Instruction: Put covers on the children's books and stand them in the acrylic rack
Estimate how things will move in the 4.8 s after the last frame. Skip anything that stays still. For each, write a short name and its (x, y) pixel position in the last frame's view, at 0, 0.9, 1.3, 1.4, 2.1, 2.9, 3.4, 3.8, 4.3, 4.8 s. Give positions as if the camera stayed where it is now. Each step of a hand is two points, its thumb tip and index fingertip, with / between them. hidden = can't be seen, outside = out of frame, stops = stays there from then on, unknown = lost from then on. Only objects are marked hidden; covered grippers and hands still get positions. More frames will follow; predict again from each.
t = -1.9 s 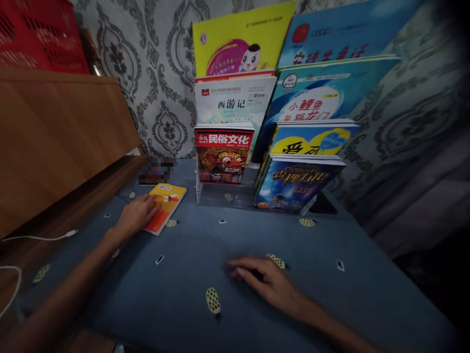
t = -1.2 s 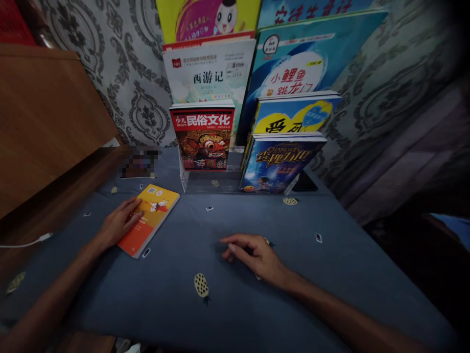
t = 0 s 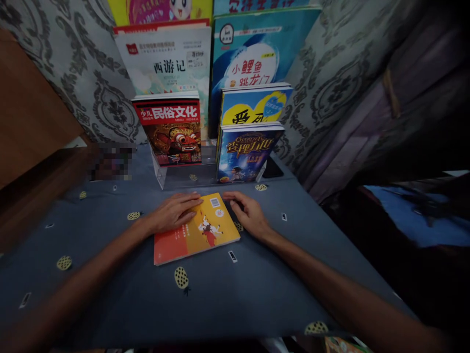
orange and yellow paperback book: (195, 228) (200, 221) (199, 224) (199, 224) (203, 224) (203, 223) (202, 224) (201, 226) (197, 229) (198, 233)
left hand: (194, 212)/(204, 202) (235, 245)/(241, 228) (234, 241)/(237, 228) (234, 242)/(235, 228) (234, 240)/(234, 227) (231, 235)/(233, 228) (231, 235)/(231, 226) (230, 239)/(231, 226) (212, 219)/(211, 212) (198, 207)/(194, 195)
right hand: (231, 202)/(220, 196) (233, 202)/(223, 195) (237, 208)/(225, 203) (241, 214)/(229, 209) (244, 220)/(232, 220) (245, 222)/(234, 222) (243, 226)/(233, 223) (240, 241)/(231, 224) (238, 240)/(230, 232) (234, 206)/(225, 207)

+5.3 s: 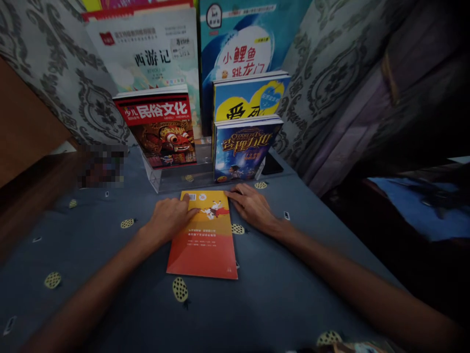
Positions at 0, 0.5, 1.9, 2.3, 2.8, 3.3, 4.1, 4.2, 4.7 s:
orange and yellow paperback book: (203, 231) (205, 227) (210, 230) (210, 231) (209, 232) (210, 231) (212, 227) (211, 227) (209, 231)
left hand: (196, 209)/(186, 197) (228, 250)/(219, 236) (230, 266)/(231, 247) (231, 267)/(232, 246) (232, 266)/(231, 247) (233, 269)/(231, 248) (232, 260)/(236, 246) (228, 244)/(235, 234) (226, 198)/(230, 194)
right hand: (232, 199)/(220, 194) (235, 200)/(220, 192) (236, 238)/(220, 233) (239, 237)/(223, 232) (239, 237)/(225, 236) (244, 247)/(234, 250) (242, 260)/(249, 274) (242, 261)/(248, 274) (235, 275)/(240, 265)

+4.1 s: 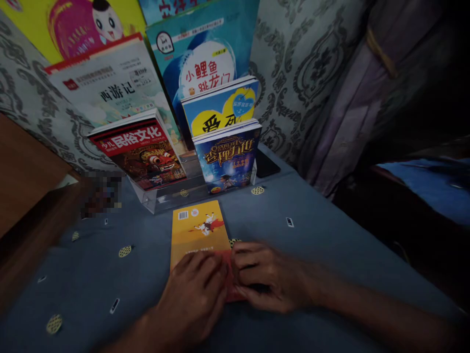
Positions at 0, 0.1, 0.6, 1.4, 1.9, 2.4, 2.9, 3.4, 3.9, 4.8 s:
orange and yellow paperback book: (203, 249) (202, 249) (203, 253) (201, 250) (201, 251) (181, 257) stops
left hand: (228, 286)/(231, 268) (222, 267)/(229, 254) (218, 213)/(223, 206) (210, 213)/(218, 207) (205, 214)/(208, 209) (216, 227)/(203, 220) (209, 225)/(204, 220) (204, 222)/(202, 221) (202, 220)/(204, 216) (170, 227)/(172, 220)
right hand: (237, 287)/(247, 304) (237, 288)/(246, 303) (234, 304)/(239, 291) (233, 292)/(233, 284) (228, 256)/(220, 251) (223, 302)/(210, 297) (218, 198)/(208, 192) (220, 201)/(210, 192) (220, 201)/(211, 193) (213, 219)/(204, 218)

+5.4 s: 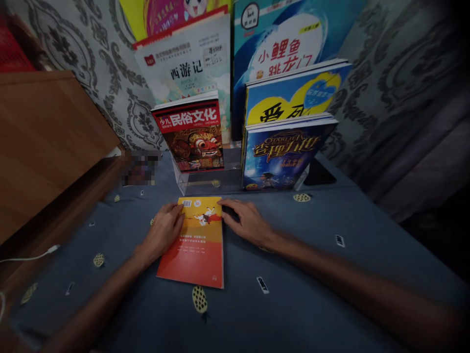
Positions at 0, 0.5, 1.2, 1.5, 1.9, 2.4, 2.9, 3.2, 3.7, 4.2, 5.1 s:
orange and yellow paperback book: (195, 238) (192, 233) (192, 232) (191, 232) (192, 231) (192, 230) (192, 230) (194, 230) (195, 230) (190, 231) (187, 234)
left hand: (182, 214)/(185, 207) (182, 204)/(185, 203) (193, 209)/(199, 202) (212, 208)/(221, 200) (212, 207)/(221, 199) (207, 249)/(220, 240) (206, 278)/(216, 253) (205, 276)/(214, 256) (203, 271)/(213, 258) (202, 280)/(210, 255) (159, 273)/(164, 248)
right hand: (223, 213)/(214, 204) (219, 210)/(211, 202) (226, 207)/(213, 199) (229, 206)/(215, 193) (229, 207)/(215, 193) (225, 208)/(213, 197) (223, 217)/(209, 210) (223, 245)/(207, 242) (222, 256)/(207, 254) (218, 279)/(205, 281) (219, 275)/(202, 276)

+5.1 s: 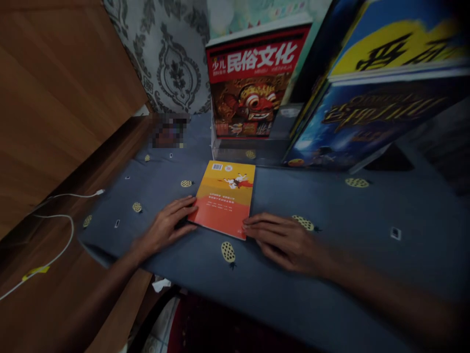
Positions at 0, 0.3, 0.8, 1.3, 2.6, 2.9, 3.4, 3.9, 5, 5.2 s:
orange and yellow paperback book: (224, 197) (224, 197) (238, 273) (247, 299) (223, 217) (222, 216) (224, 214) (213, 211) (205, 213) (205, 213)
left hand: (194, 225)/(198, 207) (204, 216)/(205, 196) (203, 305)/(214, 266) (198, 331)/(213, 274) (204, 190)/(206, 182) (209, 191)/(210, 182) (228, 190)/(229, 180) (224, 186)/(227, 178) (237, 196)/(237, 192) (237, 194)/(235, 192)
right hand: (257, 238)/(239, 235) (246, 228)/(237, 203) outside/(252, 299) (300, 340)/(274, 303) (253, 189)/(261, 202) (263, 176)/(253, 172) (260, 184)/(249, 173) (257, 183)/(245, 166) stops

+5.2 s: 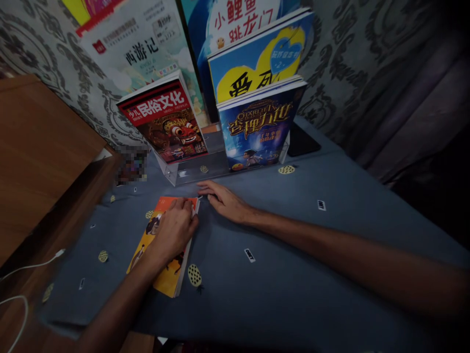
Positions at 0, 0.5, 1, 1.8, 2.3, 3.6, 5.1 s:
orange and yellow paperback book: (165, 242) (164, 243) (165, 243) (171, 224) (172, 216) (170, 217) (169, 219)
left hand: (192, 213)/(193, 211) (191, 209)/(193, 210) (196, 214)/(194, 207) (174, 263)/(179, 229) (176, 255)/(181, 229) (177, 256)/(182, 231) (179, 229)/(184, 212)
right hand: (210, 198)/(195, 186) (210, 197)/(193, 185) (205, 205)/(191, 199) (204, 203)/(193, 198) (203, 200)/(194, 193) (197, 265)/(190, 263) (195, 270)/(188, 270)

